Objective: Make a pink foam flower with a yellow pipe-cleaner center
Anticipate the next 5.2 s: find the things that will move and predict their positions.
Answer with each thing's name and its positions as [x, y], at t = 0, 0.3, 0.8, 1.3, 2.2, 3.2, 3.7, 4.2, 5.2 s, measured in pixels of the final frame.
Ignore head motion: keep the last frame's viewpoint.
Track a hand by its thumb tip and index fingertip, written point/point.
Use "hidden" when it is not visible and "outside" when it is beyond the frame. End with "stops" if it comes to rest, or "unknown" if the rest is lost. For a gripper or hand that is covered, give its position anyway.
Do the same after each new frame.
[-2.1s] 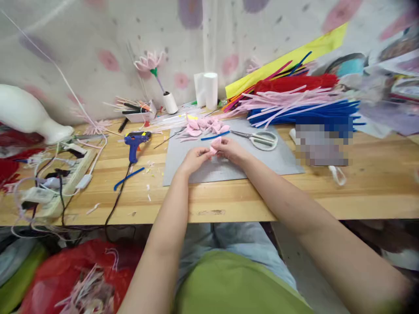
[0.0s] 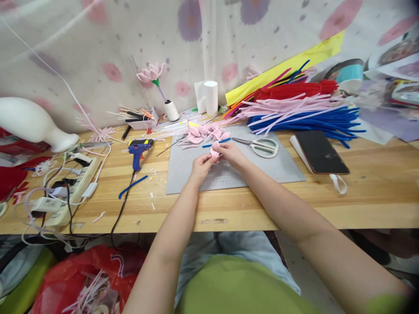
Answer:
bunch of pink pipe-cleaner petals: [215, 153] [215, 150] [208, 146] [198, 145] [212, 153] [213, 154] [193, 142] [181, 144] [188, 145]
left hand: [218, 156]/[218, 159] [218, 156]/[218, 159] [213, 156]/[213, 153] [202, 152]/[204, 152] [210, 161]/[211, 161] [211, 161]/[213, 161] [198, 149]/[198, 149] [183, 143]/[187, 146] [194, 146]/[194, 146]
right hand: [210, 146]/[212, 152] [212, 142]/[213, 149] [223, 134]/[216, 145] [208, 154]/[209, 158] [212, 152]/[214, 154] [210, 151]/[212, 154] [219, 139]/[219, 139] [207, 136]/[206, 135] [200, 143]/[194, 145]

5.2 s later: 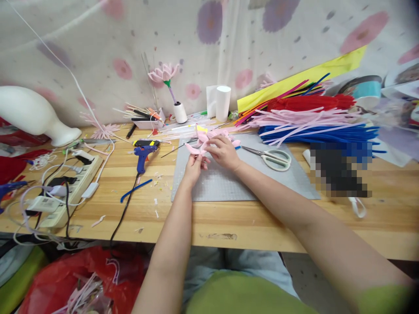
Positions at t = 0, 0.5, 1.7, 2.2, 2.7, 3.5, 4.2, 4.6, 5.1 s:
bunch of pink pipe-cleaner petals: [197, 150] [197, 151] [180, 151] [191, 150] [183, 149] [186, 151] [175, 151] [175, 151] [180, 148]
left hand: [203, 152]/[203, 152] [200, 149]/[206, 156] [183, 152]/[187, 155] [194, 151]/[196, 155] [186, 148]/[188, 155] [191, 153]/[194, 157] [182, 153]/[183, 155] [178, 148]/[182, 153] [186, 148]/[189, 154]
right hand: [209, 149]/[203, 151] [206, 151]/[203, 152] [206, 138]/[202, 135] [205, 147]/[206, 145] [203, 145]/[198, 142] [201, 150]/[204, 147] [219, 136]/[221, 136] [222, 143]/[219, 138] [223, 144]/[223, 143]

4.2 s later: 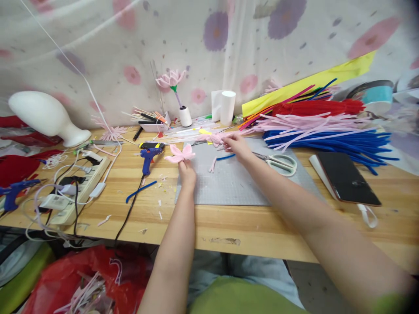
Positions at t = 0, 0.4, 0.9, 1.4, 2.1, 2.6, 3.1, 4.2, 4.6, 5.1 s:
bunch of pink pipe-cleaner petals: [180, 154] [180, 154] [185, 151] [189, 153] [200, 154] [205, 154] [205, 158] [200, 158] stops
left hand: [187, 156]/[187, 158] [183, 151]/[187, 157] [191, 152]/[193, 157] [194, 152]/[196, 159] [205, 156]/[206, 161] [208, 160]/[206, 160] unknown
right hand: [224, 140]/[225, 141] [226, 147]/[223, 142] [228, 148]/[227, 147] [216, 149]/[217, 148] [208, 161]/[207, 162] [208, 165]/[209, 156] [216, 150]/[220, 151] [213, 153]/[218, 162] [215, 151]/[218, 159] [214, 160]/[215, 157]

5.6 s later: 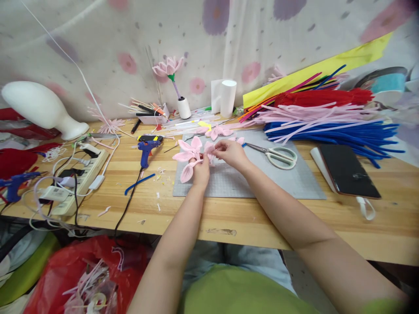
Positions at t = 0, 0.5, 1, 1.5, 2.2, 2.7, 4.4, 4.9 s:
right hand: [212, 153]/[214, 151] [211, 154]/[215, 152] [209, 154]/[214, 151] [211, 154]/[212, 152] [210, 153]/[215, 148] [209, 153]/[214, 148] [212, 146]/[218, 145] [198, 159]/[200, 145]

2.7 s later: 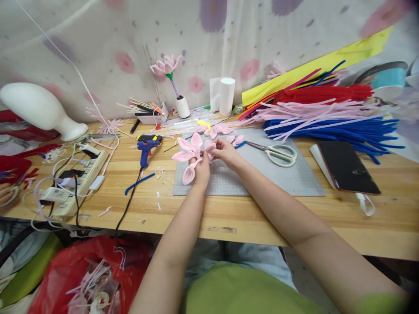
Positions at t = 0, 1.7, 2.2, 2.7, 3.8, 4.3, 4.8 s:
bunch of pink pipe-cleaner petals: [193, 154] [200, 154] [195, 155] [197, 154] [173, 154] [182, 152] [195, 151]
right hand: [208, 152]/[214, 147] [211, 145]/[217, 144] [197, 158]/[199, 144] [195, 157]/[208, 132] [201, 155]/[204, 143] [206, 150]/[207, 143] [207, 145]/[209, 138]

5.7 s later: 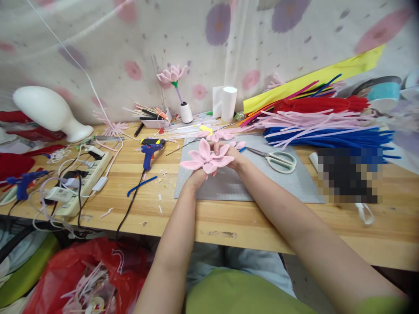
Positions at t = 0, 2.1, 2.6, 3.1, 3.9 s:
bunch of pink pipe-cleaner petals: [207, 160] [209, 163] [206, 163] [201, 159] [197, 159]
right hand: [214, 154]/[219, 156] [216, 162]/[210, 152] [209, 153]/[209, 151] [210, 146]/[211, 146] [200, 158]/[209, 157]

